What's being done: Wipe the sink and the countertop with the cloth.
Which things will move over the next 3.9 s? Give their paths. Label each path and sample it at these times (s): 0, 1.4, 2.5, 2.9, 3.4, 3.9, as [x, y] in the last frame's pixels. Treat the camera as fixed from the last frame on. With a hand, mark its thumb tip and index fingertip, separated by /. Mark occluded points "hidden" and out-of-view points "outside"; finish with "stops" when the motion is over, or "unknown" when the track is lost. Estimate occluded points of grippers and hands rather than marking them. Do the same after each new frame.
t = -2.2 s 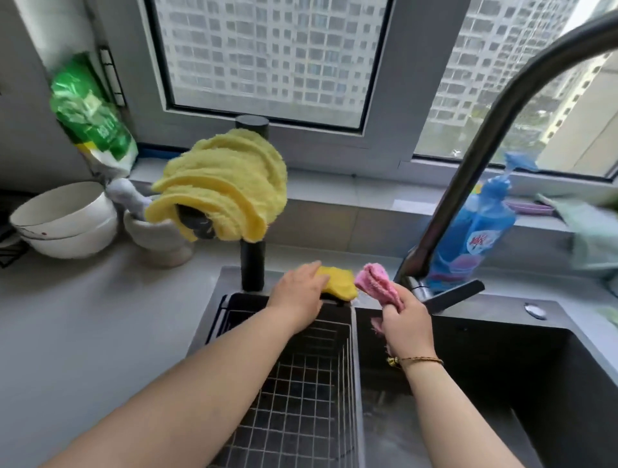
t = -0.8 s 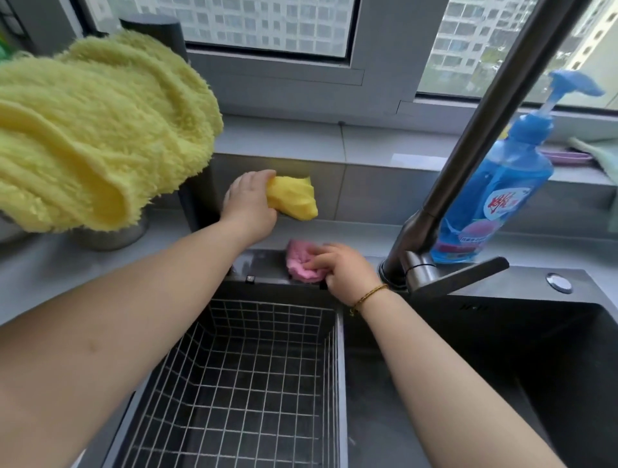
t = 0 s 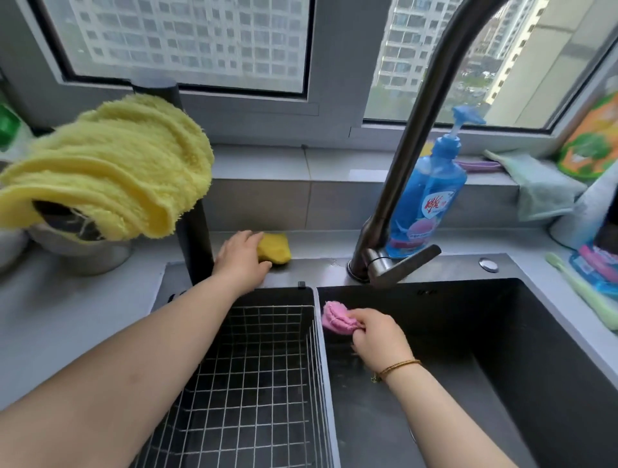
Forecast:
pink cloth: [339, 318] [473, 407] [469, 465] [463, 452] outside [472, 444]
metal faucet handle: [406, 265] [415, 256] [409, 267] stops
left hand: [270, 256]/[260, 224] [430, 268]/[427, 255] [477, 459]/[468, 446] [440, 400]/[453, 421] [466, 415]/[490, 435] [439, 376]/[452, 392]
right hand: [356, 325]/[339, 305] [465, 379]/[457, 367] [486, 423]/[479, 434] [464, 419]/[480, 430] [470, 406]/[473, 426] [492, 399]/[483, 415]

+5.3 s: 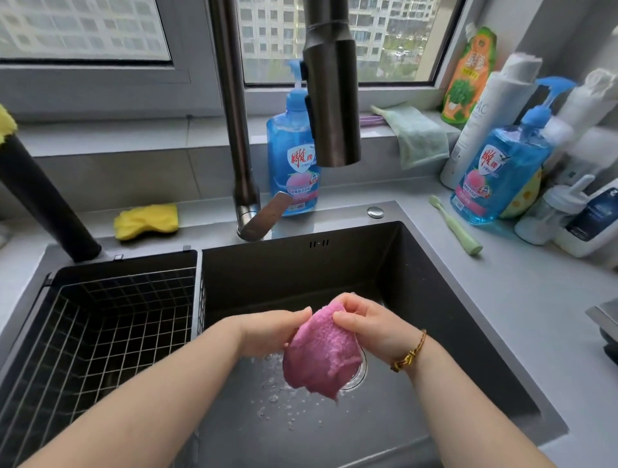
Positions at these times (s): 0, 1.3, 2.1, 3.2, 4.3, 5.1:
pink cloth: [322, 352] [303, 367] [320, 345] [286, 332] [301, 338] [317, 302]
left hand: [319, 315]/[328, 341] [329, 365]/[332, 381] [313, 361]/[310, 321] [281, 284]/[290, 308] [284, 342]/[290, 332] [310, 310]/[314, 293]
right hand: [321, 312]/[321, 315] [303, 317]/[305, 322] [325, 360]/[333, 360] [290, 365]/[302, 364] [280, 352]/[290, 351] [301, 327]/[312, 318]

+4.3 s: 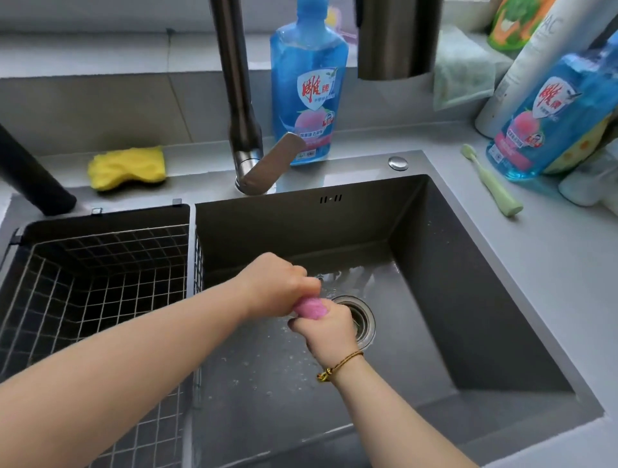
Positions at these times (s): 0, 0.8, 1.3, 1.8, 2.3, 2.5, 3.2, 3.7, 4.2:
pink cloth: [312, 308] [334, 272] [349, 323] [380, 445] [473, 452] [555, 437] [585, 318] [597, 285] [576, 280]
left hand: [292, 310]/[299, 301] [325, 281]/[331, 261] [345, 295]/[337, 286] outside/[389, 364] [486, 425]/[480, 404] [570, 418]/[571, 393] [591, 296]/[567, 265] [543, 255]/[571, 262] [562, 288]/[548, 254]
right hand: [288, 322]/[300, 323] [314, 299]/[327, 290] [354, 359]/[391, 378] [356, 439]/[404, 355] [521, 399]/[517, 408] [605, 366]/[574, 366] [607, 278]/[610, 290] outside [561, 282]/[566, 248]

